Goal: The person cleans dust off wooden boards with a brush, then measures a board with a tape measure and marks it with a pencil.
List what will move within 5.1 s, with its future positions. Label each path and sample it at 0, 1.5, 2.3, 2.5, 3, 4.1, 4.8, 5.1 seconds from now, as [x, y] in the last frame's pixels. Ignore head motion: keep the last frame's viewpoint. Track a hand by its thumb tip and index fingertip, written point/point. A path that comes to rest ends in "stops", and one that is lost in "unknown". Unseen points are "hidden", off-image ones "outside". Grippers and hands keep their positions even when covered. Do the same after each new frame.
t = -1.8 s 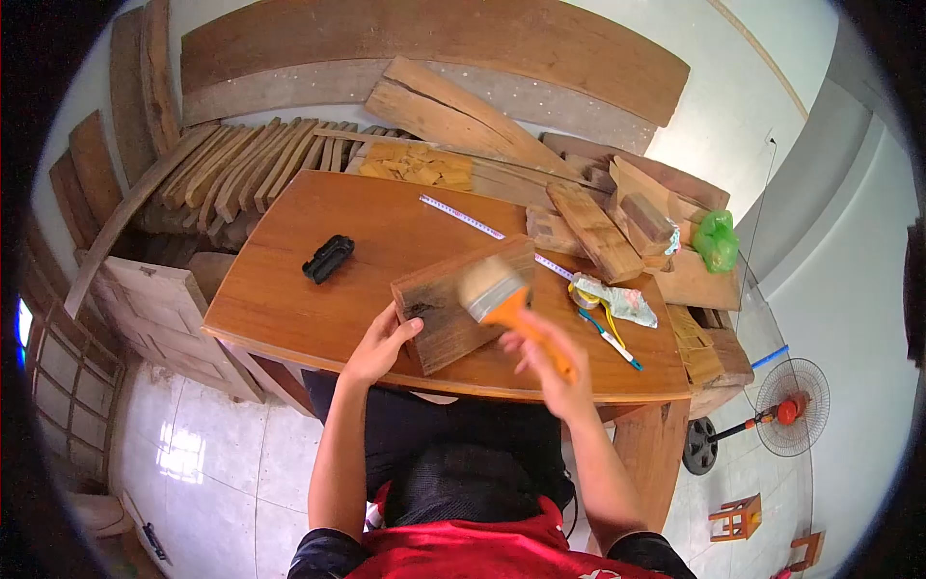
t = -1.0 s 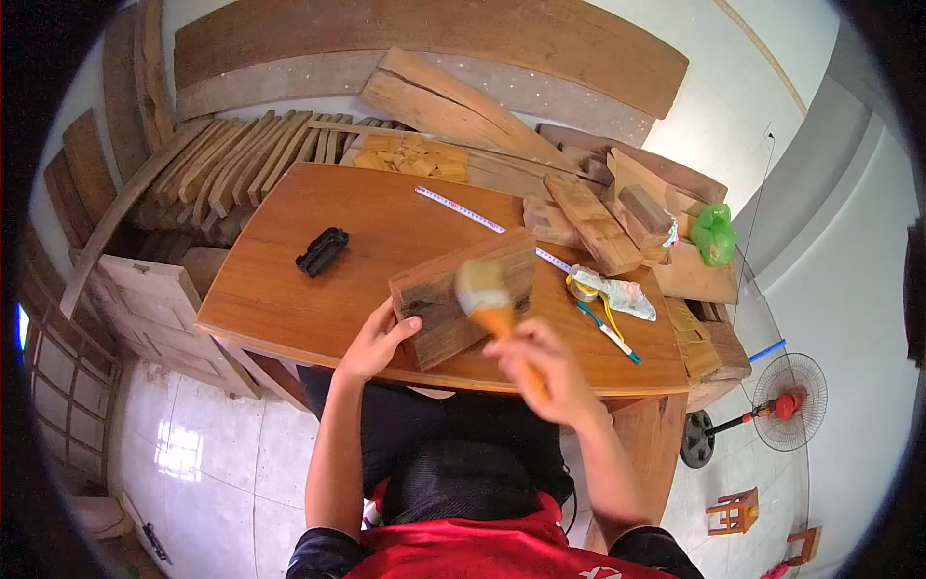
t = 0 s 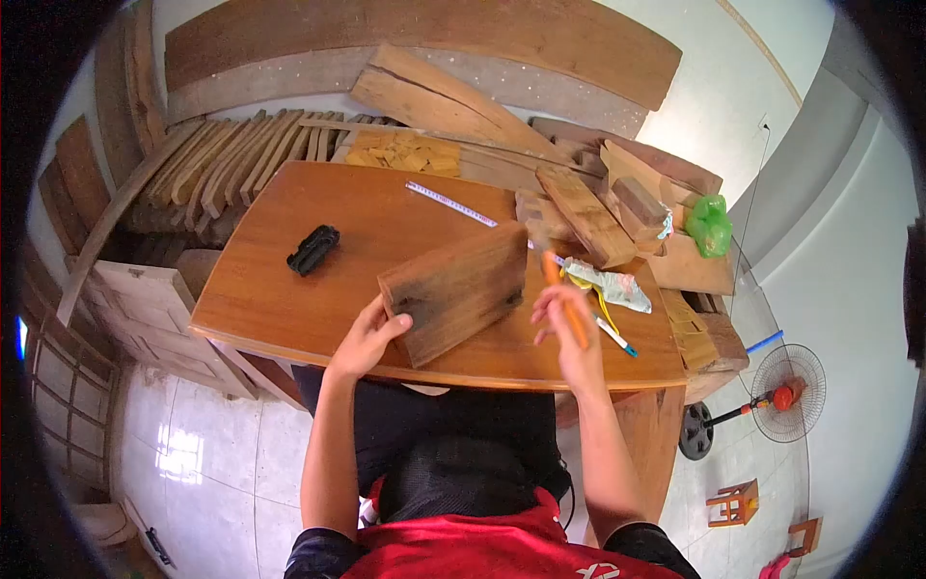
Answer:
orange-handled paintbrush: [553, 272] [454, 351] [452, 353] [448, 361] [503, 334] [526, 298] [452, 357] [457, 345]
right hand: [544, 312]/[531, 309] [499, 373]/[474, 374] [494, 353]/[469, 359] [489, 372]/[468, 375] [539, 345]/[511, 348] [553, 313]/[529, 324] [493, 349]/[482, 376] [493, 344]/[481, 369]

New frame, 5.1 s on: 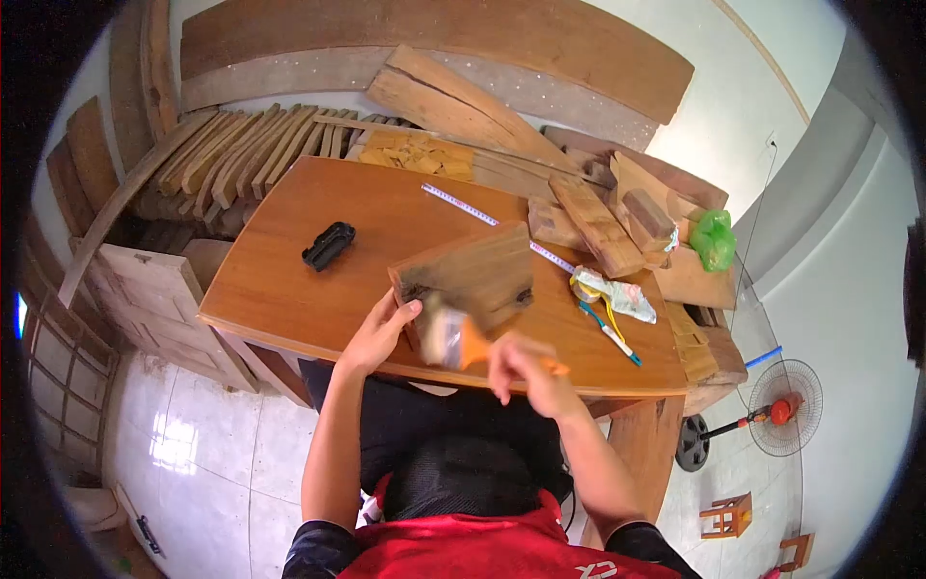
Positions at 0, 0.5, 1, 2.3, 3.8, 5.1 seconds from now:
orange-handled paintbrush: [476, 345] [497, 306] [472, 345] [495, 312] [528, 294] [537, 308]
right hand: [511, 345]/[498, 369] [536, 309]/[517, 330] [503, 347]/[490, 360] [532, 323]/[512, 329] [554, 312]/[540, 321] [559, 325]/[543, 323]

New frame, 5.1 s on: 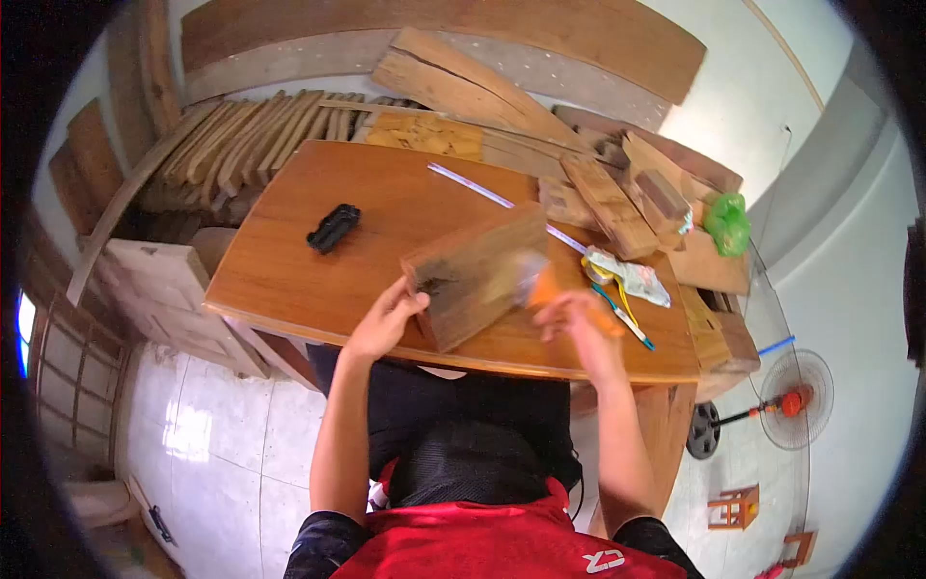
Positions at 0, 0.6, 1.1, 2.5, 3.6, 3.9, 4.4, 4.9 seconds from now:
orange-handled paintbrush: [547, 289] [483, 350] [485, 364] [507, 318] [558, 288] [533, 312] [562, 269] [519, 277]
right hand: [569, 308]/[553, 306] [533, 362]/[502, 375] [516, 372]/[501, 377] [541, 321]/[518, 329] [579, 292]/[562, 292] [560, 317]/[545, 319] [574, 282]/[562, 275] [553, 282]/[536, 281]

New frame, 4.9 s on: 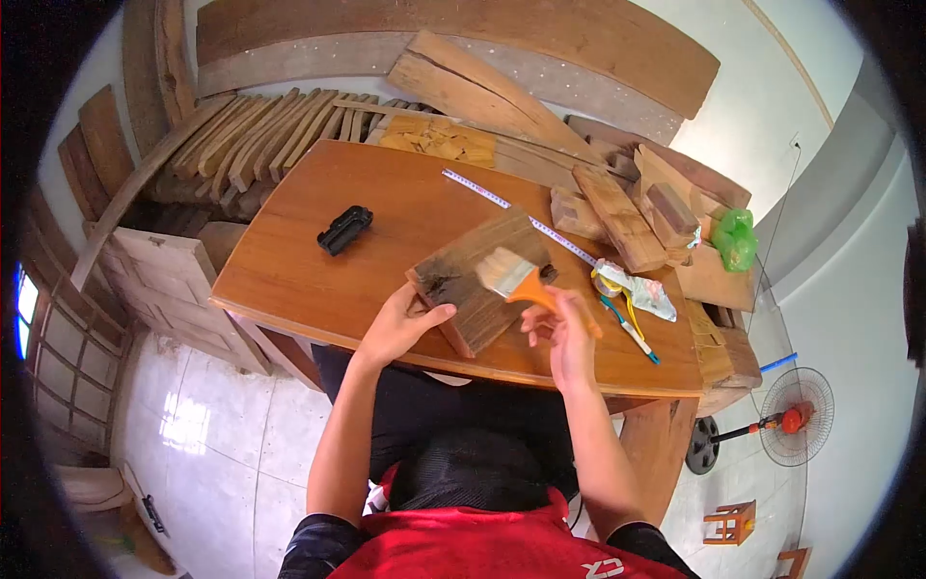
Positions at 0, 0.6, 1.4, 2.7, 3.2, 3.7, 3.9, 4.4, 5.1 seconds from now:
dark thick wooden board: [476, 282] [503, 287] [580, 291] [548, 288] [493, 298] [518, 276] [520, 277] [523, 270] [297, 168]
orange-handled paintbrush: [531, 287] [550, 292] [552, 352] [554, 355] [560, 342] [749, 469] [758, 513] [770, 493] [755, 475]
left hand: [450, 306]/[445, 278] [474, 333]/[461, 303] [518, 327]/[530, 267] [523, 314]/[513, 269] [451, 366]/[425, 307] [492, 311]/[460, 277] [498, 310]/[464, 267] [514, 284]/[481, 228] [306, 110]/[279, 84]
right hand: [564, 293]/[547, 291] [580, 315]/[569, 300] [582, 385]/[582, 361] [578, 382]/[574, 363] [606, 378]/[599, 355] outside/[768, 534] outside unknown

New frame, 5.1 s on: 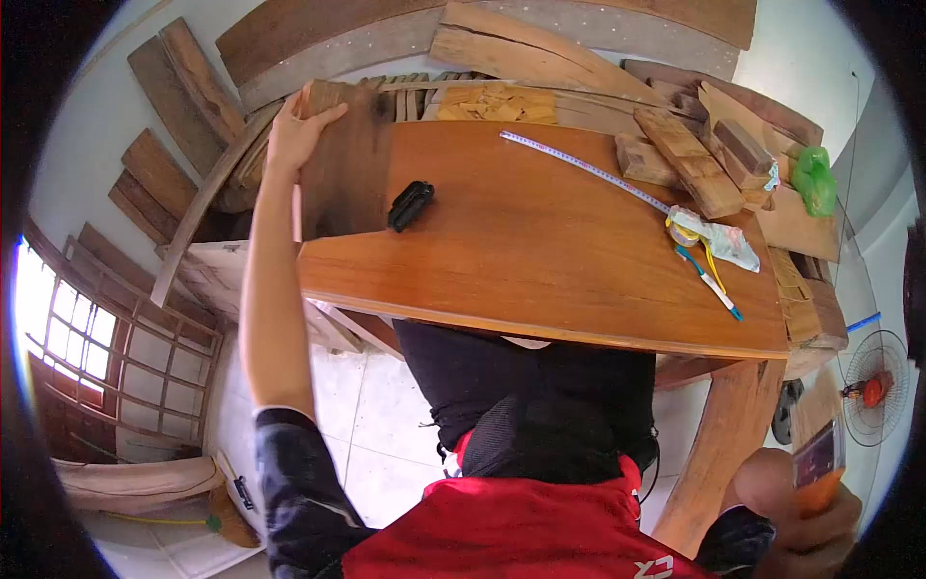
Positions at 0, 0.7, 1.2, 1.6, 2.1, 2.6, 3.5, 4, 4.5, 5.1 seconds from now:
dark thick wooden board: [344, 159] [343, 174] [346, 200] [356, 205] [358, 203] [371, 180] [356, 179] stops
orange-handled paintbrush: [817, 470] [763, 289] [681, 257] [609, 254] [602, 236] [602, 236] [602, 236] [594, 225] [614, 231] [617, 181]
light brown wooden board: [689, 161] [689, 161] [689, 161] [689, 161] [689, 161] [682, 156] [555, 300] [569, 288] [582, 277] [583, 276]
left hand: [338, 106]/[307, 89] [373, 123]/[340, 115] [363, 139]/[331, 145] [364, 139]/[335, 147] [359, 143]/[335, 147] [367, 131]/[351, 119] [504, 342]/[492, 228] unknown
right hand: outside [781, 330]/[772, 337] [649, 238]/[636, 202] [565, 255]/[566, 224] [661, 154]/[682, 117] [679, 180]/[710, 147] [624, 358]/[611, 272] [596, 242]/[608, 213] [600, 226]/[602, 213] [614, 188]/[612, 175]

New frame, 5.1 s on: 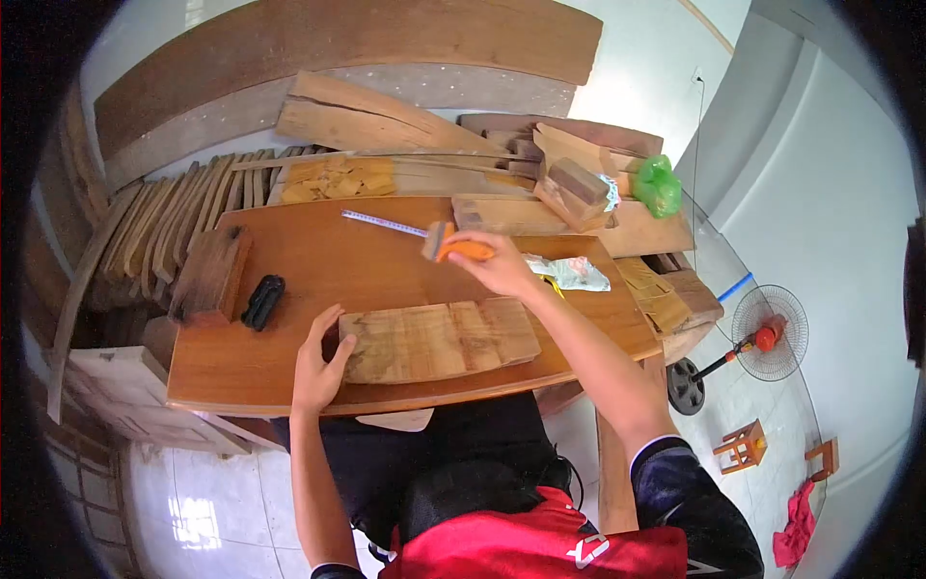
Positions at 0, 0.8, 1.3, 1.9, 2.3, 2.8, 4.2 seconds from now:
orange-handled paintbrush: [456, 246] [415, 267] stops
yellow tape measure: [527, 272] [527, 272] [532, 278] [539, 285] [577, 341] [594, 342] [599, 346]
white patterned rag: [574, 272] [590, 259] stops
right hand: [453, 256]/[450, 243] [565, 262]/[565, 246] unknown

